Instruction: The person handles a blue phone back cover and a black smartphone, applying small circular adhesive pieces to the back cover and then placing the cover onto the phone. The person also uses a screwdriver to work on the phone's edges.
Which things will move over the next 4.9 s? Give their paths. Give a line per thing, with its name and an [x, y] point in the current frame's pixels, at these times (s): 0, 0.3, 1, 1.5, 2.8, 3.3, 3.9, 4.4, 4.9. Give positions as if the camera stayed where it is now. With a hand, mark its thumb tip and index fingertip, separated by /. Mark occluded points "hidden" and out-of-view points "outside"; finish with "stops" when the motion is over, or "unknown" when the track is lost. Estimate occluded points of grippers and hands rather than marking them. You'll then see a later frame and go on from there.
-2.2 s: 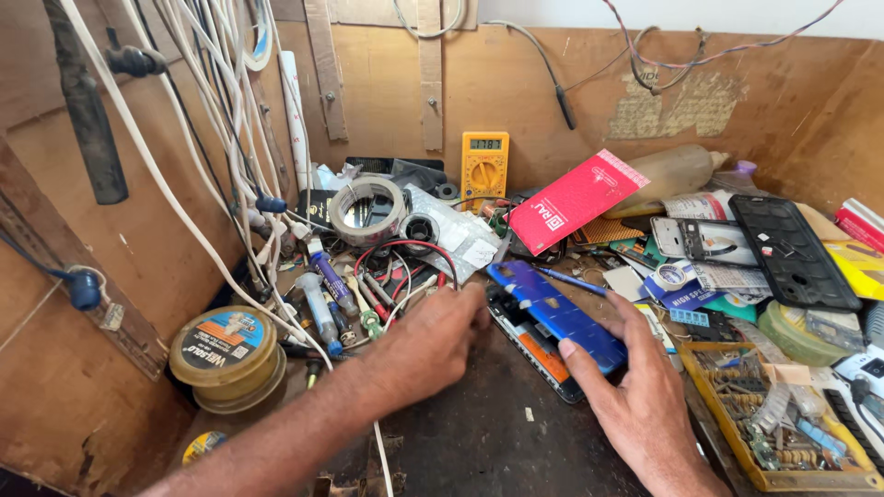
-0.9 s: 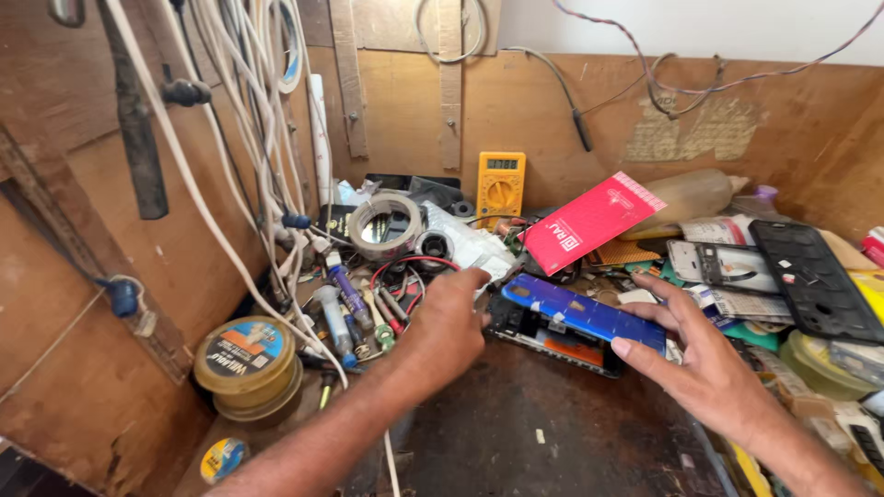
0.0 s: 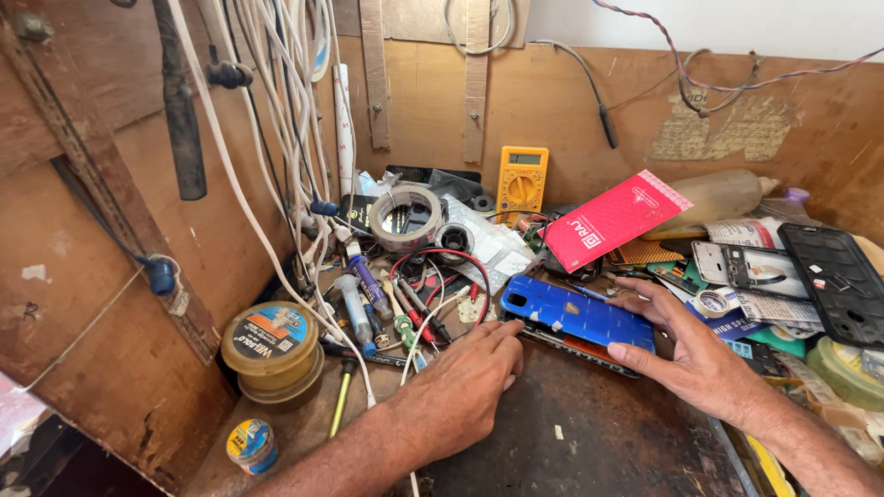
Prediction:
left hand: [502, 379]/[510, 363] [499, 380]/[513, 356] [495, 379]/[507, 367] [506, 375]/[516, 354] [500, 376]/[496, 367] [508, 376]/[515, 334] [512, 375]/[513, 361] [503, 376]/[512, 364] [508, 375]/[513, 339]

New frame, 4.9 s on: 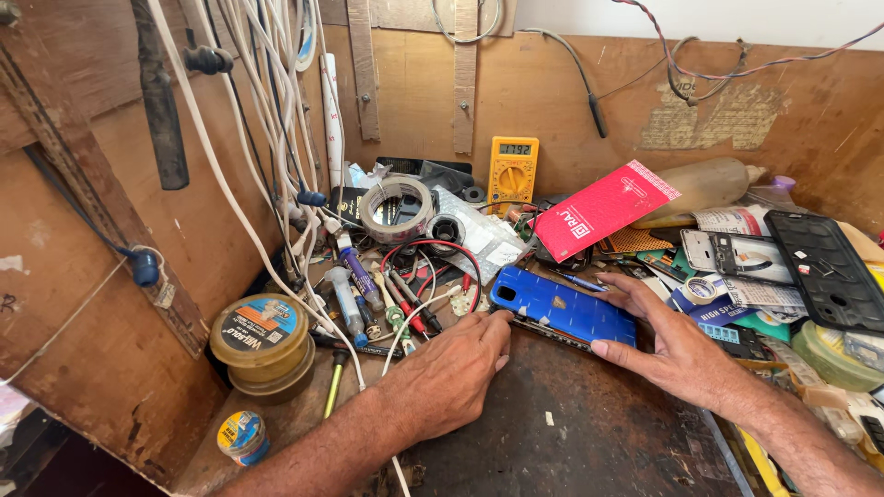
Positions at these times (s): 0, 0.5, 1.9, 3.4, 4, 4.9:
blue phone back cover: [564, 308] [562, 308] [566, 308] [567, 290] [584, 292] [513, 239]
black opened smartphone: [555, 334] [555, 334] [557, 331] [577, 334] [577, 334] [549, 310]
left hand: [500, 363]/[505, 328] [504, 366]/[510, 338] [484, 363]/[508, 339] [538, 308]/[540, 255] [561, 336]/[578, 259] [498, 279]/[476, 215]
right hand: [599, 347]/[598, 274] [596, 347]/[598, 274] [590, 347]/[611, 280] [580, 327]/[572, 242] [604, 327]/[575, 235] [541, 340]/[553, 278]

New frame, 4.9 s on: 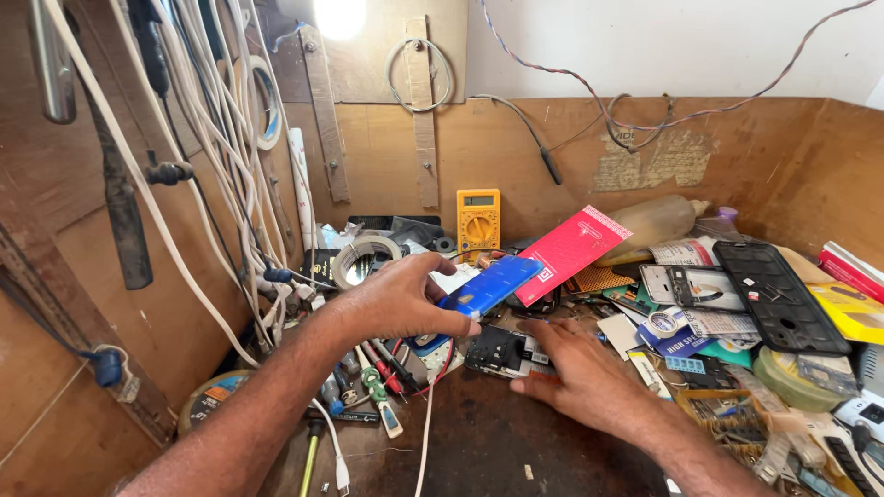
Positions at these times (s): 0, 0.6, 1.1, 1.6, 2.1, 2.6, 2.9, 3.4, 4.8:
blue phone back cover: [481, 293] [486, 291] [474, 293] [471, 295] [475, 298] [508, 308] [510, 311] [514, 314] [514, 319]
black opened smartphone: [522, 358] [513, 370] [511, 366] [540, 371] [519, 369] [535, 387] stops
left hand: [467, 334]/[445, 271] [488, 319]/[457, 284] [486, 300]/[466, 312] [481, 301]/[467, 316] [496, 302]/[474, 316] [534, 316]/[504, 320] [540, 319]/[521, 323] [543, 328]/[523, 332] [542, 341]/[485, 319]
right hand: [518, 389]/[524, 325] [543, 387]/[493, 336] [539, 361]/[558, 351] [509, 374]/[521, 365] [502, 410]/[537, 330] [559, 337]/[542, 344] [554, 333]/[531, 339] [551, 339]/[536, 347] [556, 354]/[553, 366]

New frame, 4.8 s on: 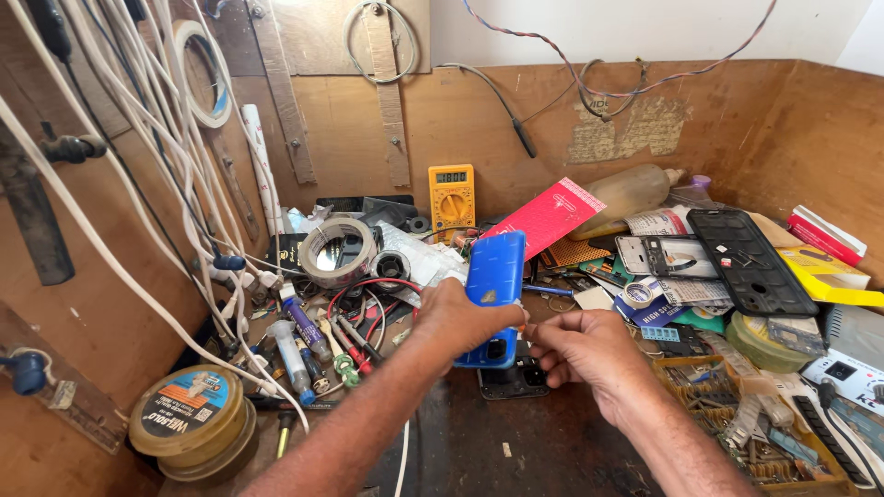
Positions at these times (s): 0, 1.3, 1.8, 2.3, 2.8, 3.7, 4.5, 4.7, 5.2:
blue phone back cover: [492, 297] [487, 316] [488, 318] [489, 321] stops
left hand: [520, 318]/[462, 298] [513, 335]/[519, 292] [513, 346]/[520, 300] [518, 346]/[507, 299] [521, 351]/[505, 294] [524, 356]/[509, 298] [526, 353]/[513, 286] [526, 350]/[514, 287] [526, 345]/[522, 293]
right hand: [535, 330]/[532, 342] [536, 344]/[538, 357] [538, 347]/[541, 361] [536, 347]/[538, 358] [559, 338]/[556, 342] [563, 353]/[561, 353] [544, 356]/[553, 365] stops

